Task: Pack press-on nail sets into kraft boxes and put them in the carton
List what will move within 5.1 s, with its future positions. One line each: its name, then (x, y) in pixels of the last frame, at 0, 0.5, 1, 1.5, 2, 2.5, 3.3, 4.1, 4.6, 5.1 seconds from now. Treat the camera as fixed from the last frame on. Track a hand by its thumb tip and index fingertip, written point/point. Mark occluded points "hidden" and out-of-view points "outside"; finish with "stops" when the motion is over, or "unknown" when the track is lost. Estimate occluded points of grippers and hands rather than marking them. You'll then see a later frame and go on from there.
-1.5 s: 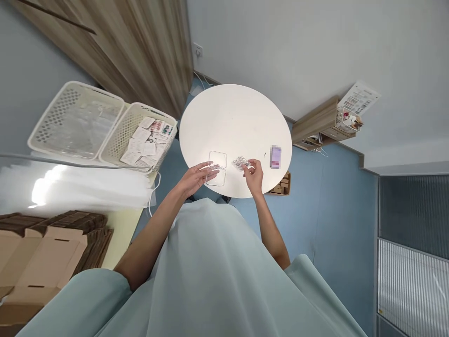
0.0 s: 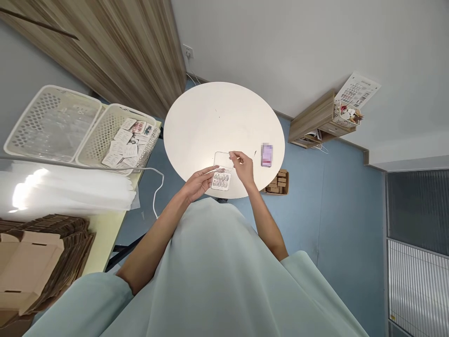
clear plastic case: (222, 172) (218, 173) (209, 170) (189, 167) (188, 172) stops
press-on nail set card: (221, 180) (218, 174) (209, 170) (188, 167) (188, 172) stops
white foam wrapping sheet: hidden hidden hidden hidden hidden hidden (77, 186) (77, 188) (24, 181) (108, 164)
left hand: (216, 172)/(220, 167) (213, 166)/(216, 163) (202, 163)/(206, 158) (185, 173)/(184, 170) (184, 178)/(185, 175) (172, 180)/(174, 176) (108, 189)/(93, 186) (93, 189)/(96, 189) (76, 180)/(79, 175) (127, 174)/(133, 177)
right hand: (231, 152)/(228, 155) (223, 181)/(225, 179) (214, 174)/(217, 181) (193, 171)/(198, 178) (194, 176)/(193, 179) (188, 175)/(189, 176) (113, 192)/(117, 191) (107, 192)/(110, 191) (43, 179)/(66, 167) (122, 156)/(132, 159)

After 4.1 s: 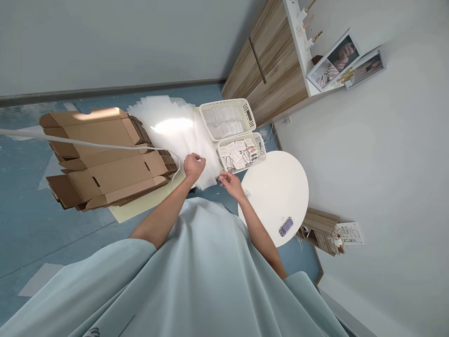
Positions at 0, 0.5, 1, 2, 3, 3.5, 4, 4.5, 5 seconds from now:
clear plastic case: (247, 193) (247, 193) (247, 193) (247, 193) (247, 193) (247, 193) (245, 197) (262, 218) (261, 223)
press-on nail set card: (246, 195) (246, 195) (246, 195) (246, 195) (246, 195) (246, 195) (246, 198) (263, 218) (261, 223)
white foam wrapping sheet: (196, 150) (218, 150) (253, 176) (266, 209) (276, 212) (267, 212) (265, 214) (264, 219) (265, 214)
left hand: (202, 159)/(201, 159) (235, 170)/(236, 168) (259, 192)/(255, 193) (266, 202)/(261, 201) (271, 206)/(260, 200) (261, 210)/(257, 204) (240, 202)/(244, 192) (255, 222)/(261, 213) (253, 227)/(259, 221)
right hand: (219, 177)/(218, 175) (233, 163)/(235, 158) (266, 183)/(261, 182) (270, 217)/(266, 217) (284, 215)/(276, 211) (274, 216)/(270, 216) (272, 220)/(270, 224) (268, 226)/(268, 228) (267, 228)/(267, 225)

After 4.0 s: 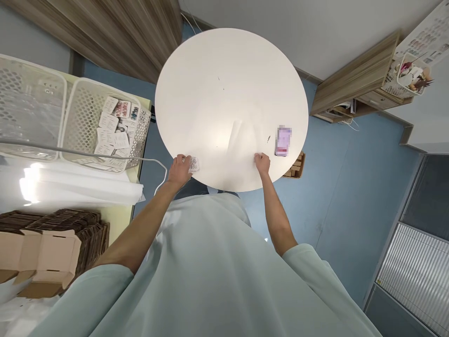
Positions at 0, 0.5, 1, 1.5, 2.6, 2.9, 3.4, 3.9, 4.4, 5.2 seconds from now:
clear plastic case: (193, 165) (232, 166) (239, 169) (237, 163) hidden hidden hidden hidden hidden hidden
press-on nail set card: (193, 165) (233, 166) (241, 170) (238, 163) hidden hidden hidden hidden hidden hidden
white foam wrapping sheet: (242, 154) (249, 158) (247, 151) (243, 146) (233, 146) (233, 146) (235, 146) (235, 149) (235, 152) (232, 145)
left hand: (195, 173)/(193, 157) (231, 175)/(233, 160) (237, 179)/(241, 167) (232, 171)/(234, 158) (228, 162)/(227, 163) (224, 162)/(225, 162) (226, 160)/(224, 161) (235, 174)/(238, 164) (225, 180)/(234, 167) (230, 169)/(224, 157)
right hand: (256, 153)/(256, 159) (258, 161)/(262, 161) (260, 163)/(260, 159) (256, 159)/(257, 155) (227, 166)/(225, 169) (230, 167)/(229, 167) (237, 164)/(238, 166) (238, 164)/(239, 165) (240, 166)/(240, 167) (237, 162)/(237, 161)

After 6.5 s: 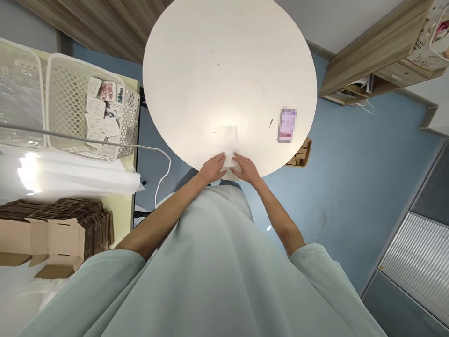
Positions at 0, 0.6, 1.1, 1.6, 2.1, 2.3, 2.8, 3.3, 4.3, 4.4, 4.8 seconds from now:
white foam wrapping sheet: (227, 147) (227, 140) (226, 139) (226, 155) (226, 144) (225, 143) (217, 145) (196, 151) (187, 159) stops
left hand: (226, 170)/(227, 157) (225, 148)/(222, 148) (226, 149)/(228, 137) (223, 168)/(226, 152) (222, 148)/(221, 148) (218, 149)/(216, 143) (215, 154)/(210, 147) (196, 161)/(189, 152) (81, 227)/(71, 218) (80, 231)/(70, 222) (88, 230)/(90, 222)
right hand: (230, 167)/(230, 159) (233, 147)/(237, 141) (230, 151)/(225, 140) (226, 167)/(226, 156) (233, 146)/(235, 138) (234, 142)/(233, 135) (223, 154)/(221, 148) (202, 159)/(200, 153) (99, 218)/(104, 215) (90, 223)/(94, 220) (84, 232)/(84, 231)

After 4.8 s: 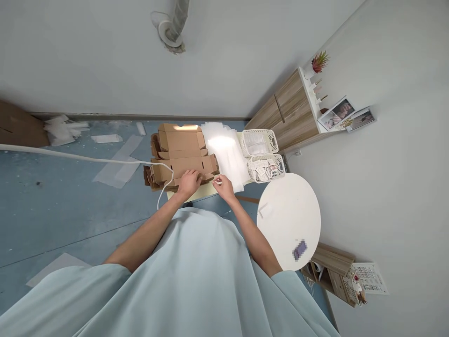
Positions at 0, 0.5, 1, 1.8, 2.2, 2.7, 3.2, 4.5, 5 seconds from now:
kraft cardboard box: (182, 169) (183, 169) (183, 169) (184, 168) (184, 168) (198, 146) (289, 172) (283, 227) (282, 225)
right hand: (213, 182)/(213, 182) (207, 183)/(204, 180) (204, 188)/(205, 182) (204, 189)/(210, 175) (207, 196)/(209, 181) (207, 193)/(211, 177) (307, 198)/(298, 198) (286, 238)/(288, 235) (283, 235)/(282, 232)

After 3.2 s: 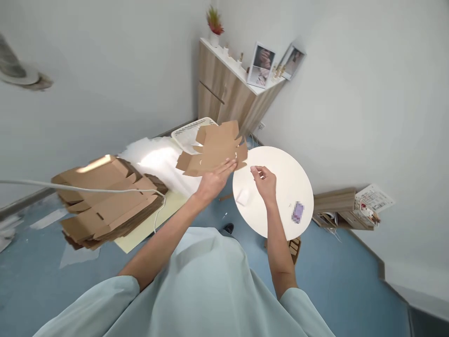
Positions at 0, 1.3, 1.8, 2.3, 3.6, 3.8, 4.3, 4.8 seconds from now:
kraft cardboard box: (214, 151) (271, 201) stops
left hand: (226, 172)/(239, 163) (256, 209)/(257, 210) unknown
right hand: (252, 166)/(250, 170) (280, 209)/(281, 205) (276, 208)/(275, 206) (275, 204)/(278, 200) (266, 218)/(275, 203) (265, 218)/(274, 203) (262, 219)/(272, 202) (279, 219)/(282, 214)

